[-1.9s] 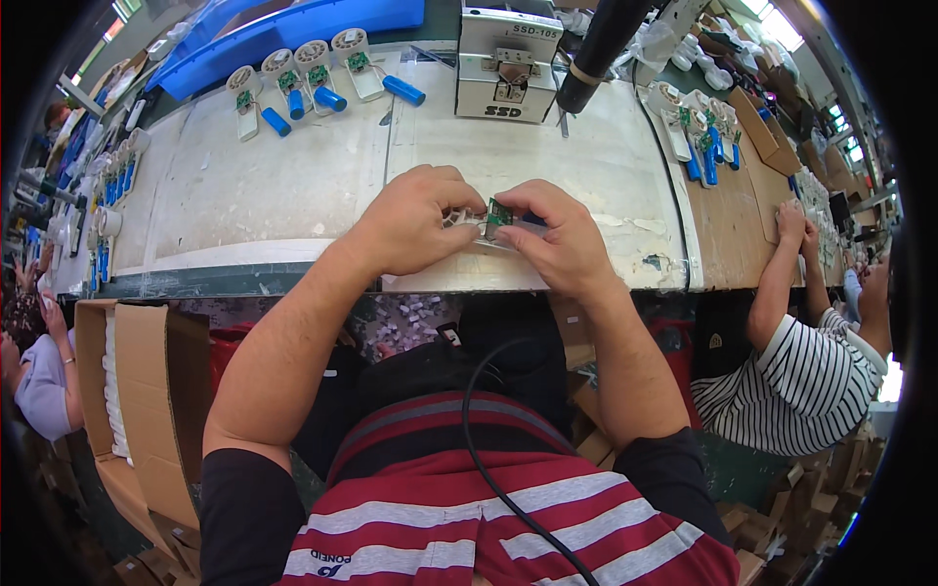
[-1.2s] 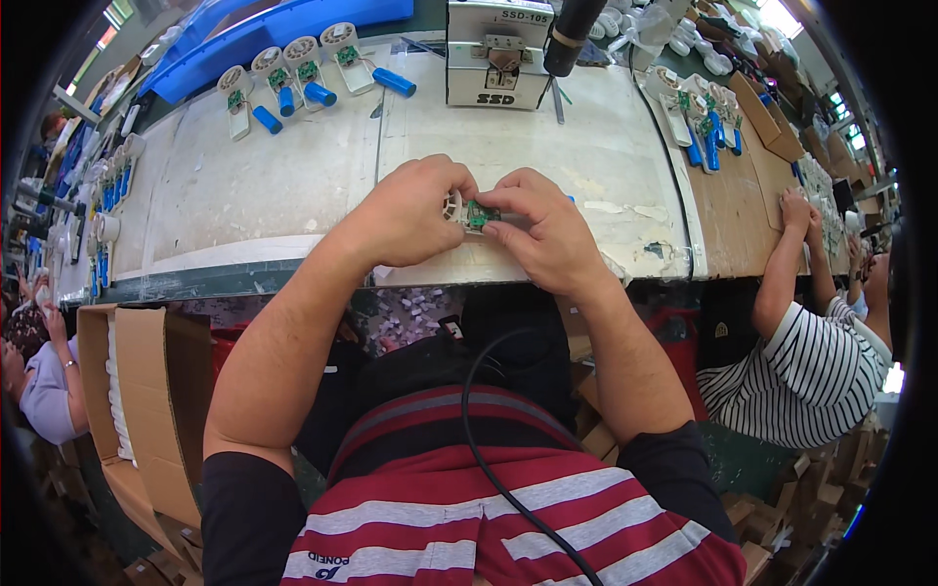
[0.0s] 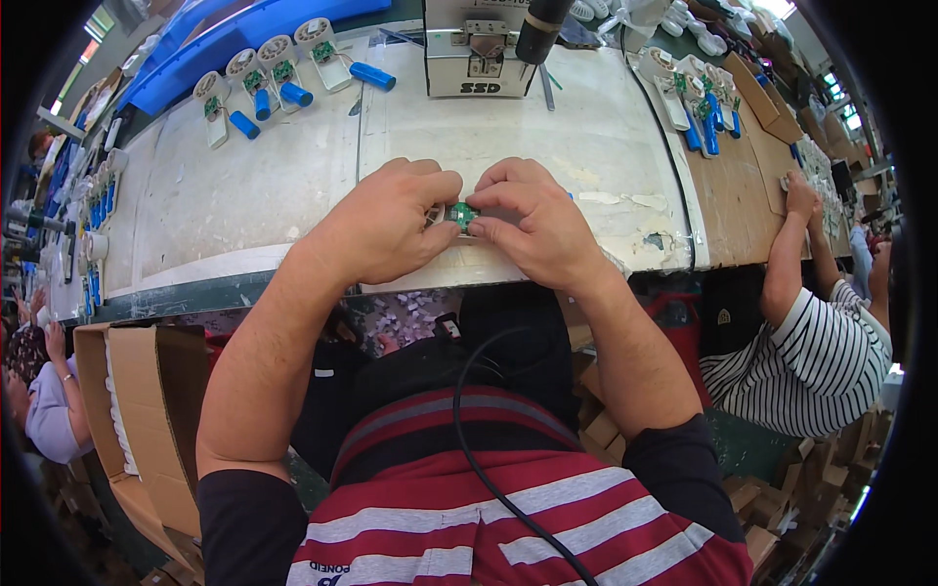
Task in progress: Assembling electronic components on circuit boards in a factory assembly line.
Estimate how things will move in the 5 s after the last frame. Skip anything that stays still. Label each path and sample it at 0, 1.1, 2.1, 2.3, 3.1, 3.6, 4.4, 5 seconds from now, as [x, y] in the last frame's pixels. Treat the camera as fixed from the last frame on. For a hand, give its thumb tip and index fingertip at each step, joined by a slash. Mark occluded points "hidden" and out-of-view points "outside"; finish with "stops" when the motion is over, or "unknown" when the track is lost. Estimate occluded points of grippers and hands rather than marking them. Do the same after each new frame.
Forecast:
black electric screwdriver: [545, 22] outside outside outside outside outside [573, 60] [551, 79]
right hand: [475, 228]/[472, 209] outside outside outside outside outside [503, 106]/[517, 36] [473, 138]/[486, 75]

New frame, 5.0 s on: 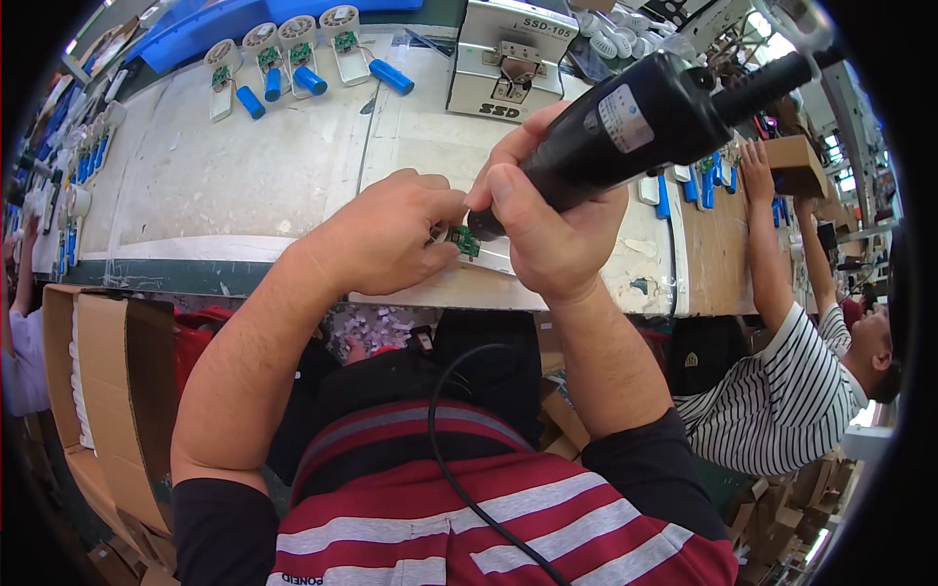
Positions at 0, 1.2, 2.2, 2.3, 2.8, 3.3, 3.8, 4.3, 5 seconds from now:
white mini fan housing with circuit board and blue battery: [465, 242] [467, 244] [466, 242] [466, 244] [468, 241] [463, 243] [461, 243] [459, 242] [427, 234]
black electric screwdriver: [608, 139] outside outside outside [661, 67] [616, 124] [593, 129] [583, 147] [711, 90]
left hand: [448, 252]/[453, 228] [450, 258]/[443, 234] [450, 259]/[443, 234] [451, 259]/[444, 235] [445, 254]/[444, 227] [443, 254]/[448, 225] [444, 250]/[456, 221] [446, 256]/[460, 224] [392, 250]/[401, 211]
right hand: [499, 168]/[525, 106] outside outside outside [601, 49]/[617, 10] [521, 152]/[541, 74] [504, 162]/[525, 89] [469, 192]/[499, 110] [624, 125]/[643, 119]

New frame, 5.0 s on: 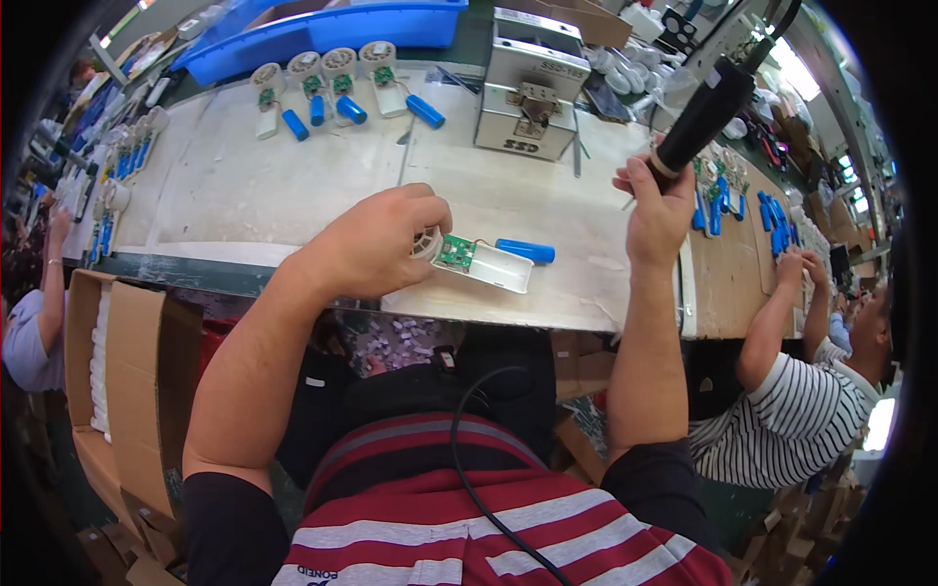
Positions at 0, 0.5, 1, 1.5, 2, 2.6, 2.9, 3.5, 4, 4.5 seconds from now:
white mini fan housing with circuit board and blue battery: [457, 253] [247, 184] [220, 137] [249, 107] stops
white mini fan housing with circuit board and blue battery: [674, 188] [674, 188] [674, 188] [674, 188] [674, 188] [674, 188] [668, 188] [658, 189] [542, 256] [526, 257]
black electric screwdriver: [701, 120] [674, 118] [686, 125] [647, 76] stops
small white paper scrap: hidden [380, 293] [380, 293] [380, 293] [395, 277] hidden hidden hidden hidden hidden
left hand: [425, 268]/[435, 233] [229, 201]/[239, 176] [223, 110]/[231, 105] [242, 96]/[229, 95] [241, 152]/[225, 143] [251, 160]/[242, 145] [247, 164]/[240, 147] [251, 173]/[247, 152] [509, 268]/[545, 214] [505, 262]/[512, 243]
right hand: [632, 159]/[649, 153] [611, 164]/[630, 142] [633, 178]/[652, 157] [492, 268]/[495, 262] [405, 264]/[406, 263] [527, 14]/[536, 24] [640, 150]/[638, 156] [639, 205]/[662, 190] [554, 279]/[554, 232] [542, 271]/[537, 243]

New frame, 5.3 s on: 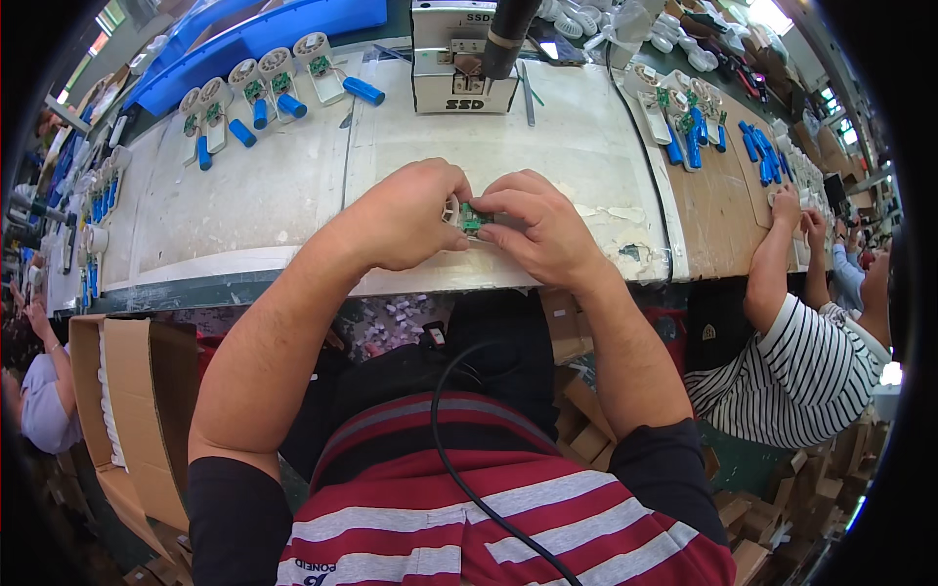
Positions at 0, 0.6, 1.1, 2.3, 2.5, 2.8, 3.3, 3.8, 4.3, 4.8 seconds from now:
black electric screwdriver: [510, 29] [510, 29] [510, 29] [572, 6] outside outside outside outside [588, 63] [587, 97]
left hand: [457, 240]/[459, 202] [456, 236]/[460, 210] [454, 239]/[459, 216] [460, 246]/[462, 227] [461, 247]/[461, 228] [462, 250]/[463, 230] [461, 249]/[462, 229] stops
right hand: [485, 232]/[477, 208] [480, 237]/[483, 218] [474, 242]/[481, 226] [510, 19]/outside outside outside outside outside [521, 63]/[552, 17] [510, 112]/[539, 53]

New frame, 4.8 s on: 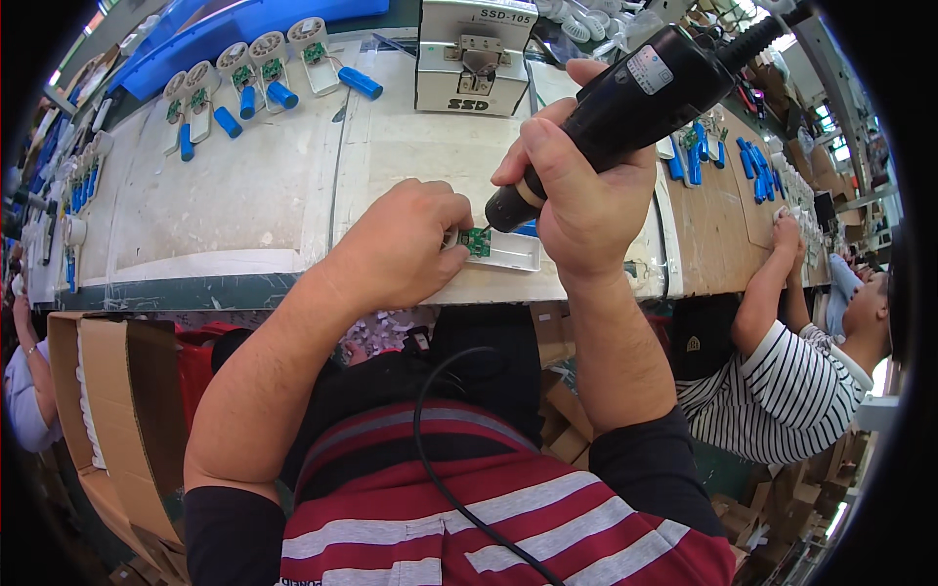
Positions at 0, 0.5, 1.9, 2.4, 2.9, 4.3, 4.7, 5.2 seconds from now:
black electric screwdriver: [616, 120] [600, 132] outside outside outside [609, 2] [616, 13] [638, 74]
left hand: [456, 253]/[459, 231] [457, 253]/[457, 237] [456, 259]/[460, 236] [458, 259]/[460, 237] [456, 258]/[459, 236] [446, 184]/[439, 180] [451, 183]/[446, 180] [436, 245]/[438, 188]
right hand: [530, 126]/[565, 63] [500, 158]/[536, 91] outside outside outside outside outside [568, 66]/[577, 4]

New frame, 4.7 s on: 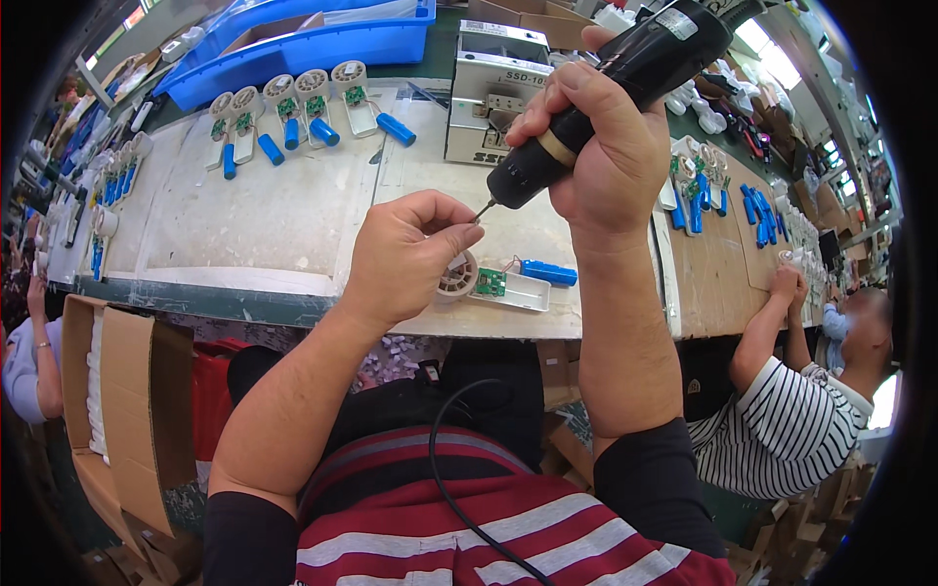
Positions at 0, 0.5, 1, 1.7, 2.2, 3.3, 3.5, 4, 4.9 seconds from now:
white mini fan housing with circuit board and blue battery: [488, 283] [487, 281] [486, 282] [485, 284] [481, 283] [447, 271] [447, 271] [447, 271] [353, 256]
black electric screwdriver: [616, 88] [630, 138] [609, 176] [598, 180] [602, 181] [666, 172] [664, 165] [603, 112] [599, 80]
left hand: [474, 229]/[470, 226] [456, 283]/[462, 233] [466, 304]/[468, 238] [466, 305]/[469, 240] [457, 300]/[461, 238] [474, 278]/[468, 274] [481, 288]/[477, 282] [484, 287]/[492, 250] [341, 259]/[345, 203]
right hand: [578, 68]/[582, 34] [574, 138]/[585, 79] [525, 199]/[556, 131] [519, 202]/[544, 142] [518, 203]/[544, 139] [599, 170]/[616, 93] [588, 181]/[590, 86] [547, 125]/[562, 65] [542, 149]/[564, 113]

